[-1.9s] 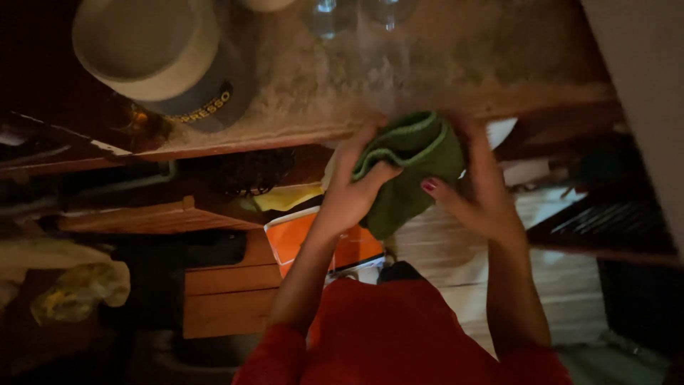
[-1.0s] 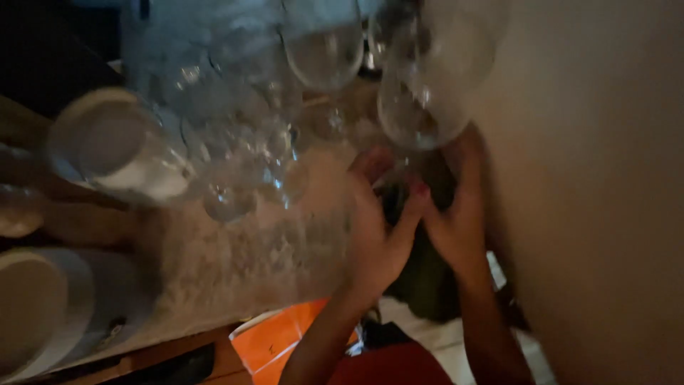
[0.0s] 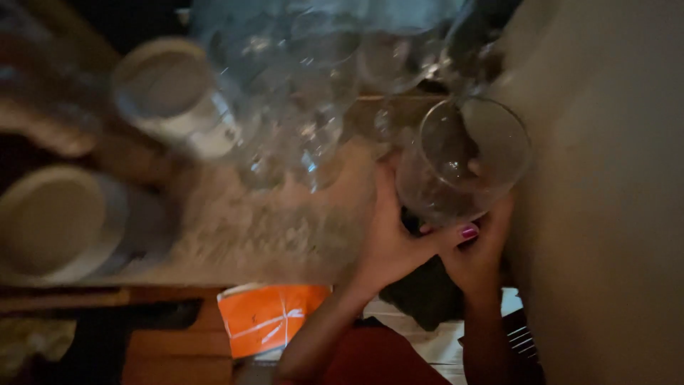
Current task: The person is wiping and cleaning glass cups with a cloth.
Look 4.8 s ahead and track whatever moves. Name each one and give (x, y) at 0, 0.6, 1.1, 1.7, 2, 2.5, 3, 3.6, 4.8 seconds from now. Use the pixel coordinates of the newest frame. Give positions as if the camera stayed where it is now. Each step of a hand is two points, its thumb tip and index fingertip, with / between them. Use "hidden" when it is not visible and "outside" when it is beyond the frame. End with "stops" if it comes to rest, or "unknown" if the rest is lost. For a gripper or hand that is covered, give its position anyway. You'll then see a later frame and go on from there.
green cloth: (425, 273) (365, 292) (281, 298) (251, 362) (259, 345) (107, 371) (112, 340) (98, 315) (84, 333)
clear wine glass: (457, 169) (319, 213) (244, 266) (232, 328) (219, 330) (57, 357) outside (38, 308) outside
left hand: (466, 229)/(410, 157) (326, 284)/(287, 193) (250, 309)/(230, 258) (221, 344)/(222, 305) (168, 356)/(201, 316) outside/(43, 323) outside/(10, 306) (3, 335)/outside outside
right hand: (437, 218)/(482, 170) (371, 252)/(399, 212) (259, 313)/(287, 280) (244, 359)/(248, 326) (270, 324)/(275, 295) (110, 364)/(127, 321) (115, 311)/(115, 291) (66, 345)/(96, 296) (99, 345)/(91, 301)

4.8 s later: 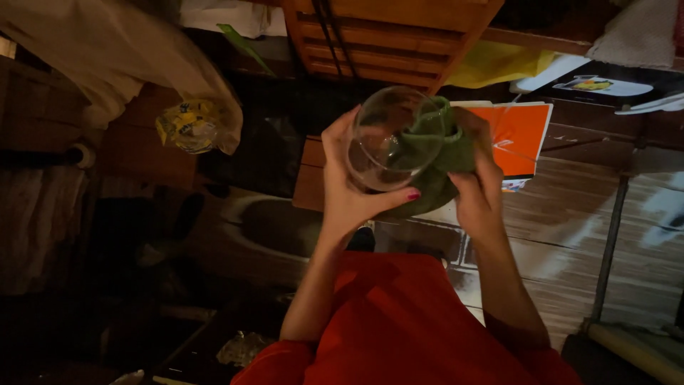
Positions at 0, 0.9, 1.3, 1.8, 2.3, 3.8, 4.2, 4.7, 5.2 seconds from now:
green cloth: (436, 155) (424, 180) (425, 205) (430, 218) (463, 226) outside outside outside outside
clear wine glass: (392, 141) (404, 198) (402, 199) (400, 204) (471, 240) hidden hidden hidden hidden
left hand: (415, 188)/(359, 109) (415, 209)/(403, 146) (413, 190)/(408, 153) (403, 202)/(408, 159) (445, 207)/(468, 159) outside unknown
right hand: (450, 170)/(449, 121) (422, 172)/(432, 157) (405, 187)/(404, 168) (404, 198)/(411, 198) (460, 194)/(459, 181) outside outside outside unknown

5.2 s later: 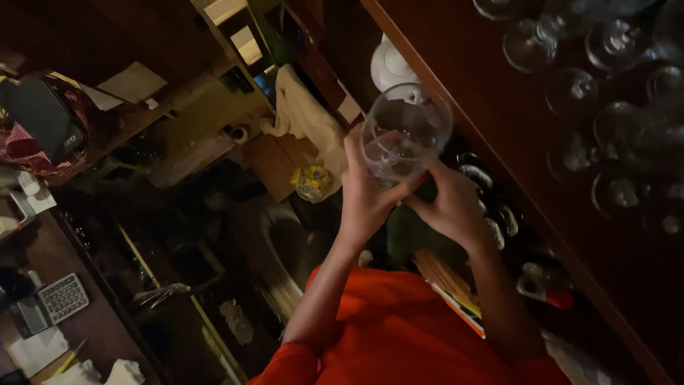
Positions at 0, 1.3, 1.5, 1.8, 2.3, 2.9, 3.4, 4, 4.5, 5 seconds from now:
green cloth: (415, 222) (276, 34) outside (287, 8) outside outside (360, 59) (424, 221) (387, 249) (354, 247)
clear wine glass: (404, 137) outside outside outside outside outside outside hidden hidden hidden
left hand: (420, 172)/(376, 124) outside outside outside outside outside (360, 41)/(371, 19) (421, 214)/(426, 206) (388, 244)/(386, 239) (353, 243)/(356, 240)
right hand: (403, 194)/(413, 155) (315, 11)/outside outside outside outside outside (378, 49)/(404, 29) (420, 232)/(460, 222) (391, 257)/(420, 252) (358, 256)/(374, 244)

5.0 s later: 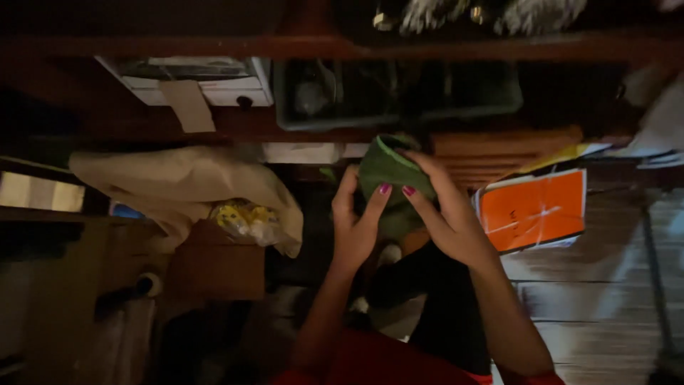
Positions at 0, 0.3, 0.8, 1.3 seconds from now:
green cloth: (391, 187) (420, 210) (494, 242) (588, 290)
left hand: (385, 184)/(383, 179) (410, 204)/(406, 195) (470, 231)/(465, 224) (574, 261)/(573, 251)
right hand: (409, 191)/(407, 154) (442, 209)/(451, 184) (507, 249)/(540, 223) (618, 276)/(671, 257)

